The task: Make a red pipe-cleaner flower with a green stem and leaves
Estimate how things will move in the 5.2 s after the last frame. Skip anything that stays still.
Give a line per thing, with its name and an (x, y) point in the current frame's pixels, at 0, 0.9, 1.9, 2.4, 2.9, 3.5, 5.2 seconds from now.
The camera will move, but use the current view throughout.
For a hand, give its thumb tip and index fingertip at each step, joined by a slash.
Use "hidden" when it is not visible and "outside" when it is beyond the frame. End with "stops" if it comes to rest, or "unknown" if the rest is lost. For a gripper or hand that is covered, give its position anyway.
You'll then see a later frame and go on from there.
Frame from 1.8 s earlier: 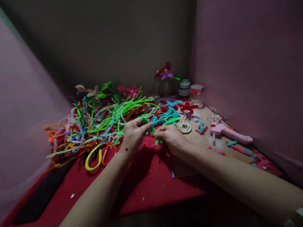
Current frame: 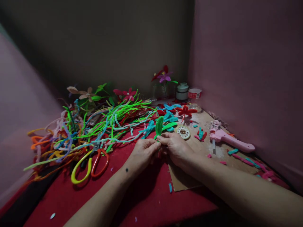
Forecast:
green pipe-cleaner leaf: (159, 127) (155, 122) (164, 128) stops
left hand: (162, 143)/(161, 154) (150, 132)/(148, 141) (151, 134)/(151, 139) (154, 137)/(152, 141) (153, 138)/(153, 138) (132, 129)/(134, 130) (123, 132)/(127, 133)
right hand: (155, 138)/(160, 142) (150, 146)/(152, 154) (144, 161)/(151, 169) (139, 161)/(148, 171) (139, 165)/(150, 172) (139, 165)/(152, 170) unknown

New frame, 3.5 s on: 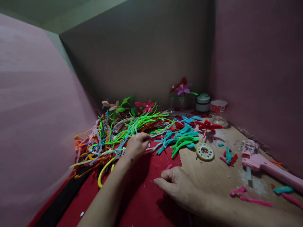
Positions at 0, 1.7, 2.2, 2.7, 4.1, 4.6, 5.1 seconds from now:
dark green pipe cleaners: hidden hidden hidden hidden hidden (163, 119) (156, 117)
left hand: (150, 141)/(152, 142) (142, 142)/(145, 143) (143, 141)/(145, 142) (142, 142)/(144, 144) (161, 126)/(162, 124) (164, 121)/(165, 121) (154, 119)/(155, 118)

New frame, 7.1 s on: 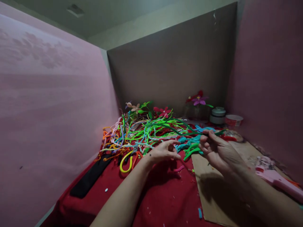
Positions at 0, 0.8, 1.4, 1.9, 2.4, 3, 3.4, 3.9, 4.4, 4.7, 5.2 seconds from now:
dark green pipe cleaners: (194, 133) (181, 140) (180, 134) (181, 133) (181, 138) (177, 134) (178, 130) (177, 135) (179, 135) (184, 137) (181, 134)
left hand: (182, 158)/(182, 143) (174, 136)/(176, 137) (157, 127)/(158, 130) (156, 126)/(158, 129) (156, 127)/(158, 127) (157, 128)/(157, 128) (159, 129)/(158, 128) (163, 134)/(163, 133) (173, 140)/(173, 132) (169, 134)/(171, 132) (159, 131)/(162, 129)
right hand: (207, 131)/(206, 132) (198, 137)/(193, 141) (206, 132)/(204, 134) (211, 129)/(207, 128) (206, 131)/(203, 129) (204, 133)/(198, 132) (207, 131)/(200, 130) (205, 131)/(200, 131) (205, 133)/(200, 132) (209, 130)/(199, 132) (203, 134)/(199, 136)

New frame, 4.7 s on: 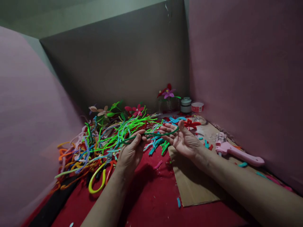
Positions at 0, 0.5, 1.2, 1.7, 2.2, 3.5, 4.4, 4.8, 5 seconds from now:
dark green pipe cleaners: (155, 134) (153, 132) (152, 143) (159, 147) (162, 149) (150, 158) (152, 157) (151, 154) (146, 149)
left hand: (140, 135)/(142, 132) (131, 133)/(133, 131) (142, 137)/(144, 143) (158, 154)/(159, 156) (161, 153)/(160, 156) (146, 140)/(150, 139) (132, 134)/(135, 136) (123, 134)/(128, 133) (116, 135)/(120, 133)
right hand: (177, 122)/(169, 125) (172, 127)/(168, 130) (171, 128)/(170, 136) (163, 137)/(157, 135) (164, 137)/(160, 142) (157, 163)/(157, 175) (171, 133)/(170, 139) (171, 136)/(170, 139) (171, 131)/(167, 136)

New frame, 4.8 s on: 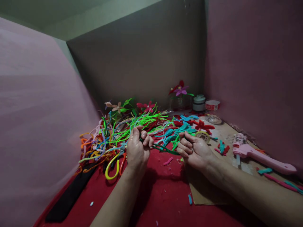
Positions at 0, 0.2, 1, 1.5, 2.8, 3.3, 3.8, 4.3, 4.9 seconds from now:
dark green pipe cleaners: (163, 149) (158, 143) (151, 174) (161, 164) (170, 151) (171, 143) (170, 138) (173, 140) (172, 143)
left hand: (136, 127)/(141, 127) (130, 128)/(134, 127) (131, 128)/(128, 131) (134, 117)/(131, 120) (136, 103)/(137, 108) (139, 106)/(145, 112) (165, 132)/(166, 135) (171, 139)/(171, 142) (172, 145)/(176, 144)
right hand: (183, 133)/(182, 136) (184, 128)/(181, 132) outside outside (192, 142)/(184, 142) (170, 145)/(175, 147) (173, 140)/(176, 144) (176, 140)/(178, 143) (178, 146)/(177, 148)

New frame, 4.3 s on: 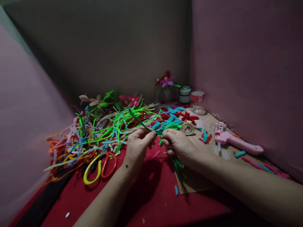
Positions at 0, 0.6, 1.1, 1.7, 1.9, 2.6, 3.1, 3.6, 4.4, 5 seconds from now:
dark green pipe cleaners: (159, 134) (157, 137) (161, 139) (158, 143) (160, 143) (160, 138) (159, 142) (150, 140) (148, 146) (155, 150)
left hand: (156, 133)/(156, 137) (158, 140)/(161, 138) (161, 143)/(158, 149) (154, 141)/(153, 142) (156, 142)/(158, 141) (159, 141)/(156, 146) (155, 139)/(155, 141) (143, 133)/(142, 135) (140, 134)/(137, 134) (147, 141)/(148, 142)
right hand: (161, 134)/(164, 138) (164, 140)/(163, 142) (166, 146)/(168, 150) (162, 143)/(164, 151) (164, 144)/(166, 148) (162, 147)/(165, 154) (159, 145)/(164, 155) (158, 155)/(157, 158) (167, 170)/(152, 157) (157, 145)/(154, 145)

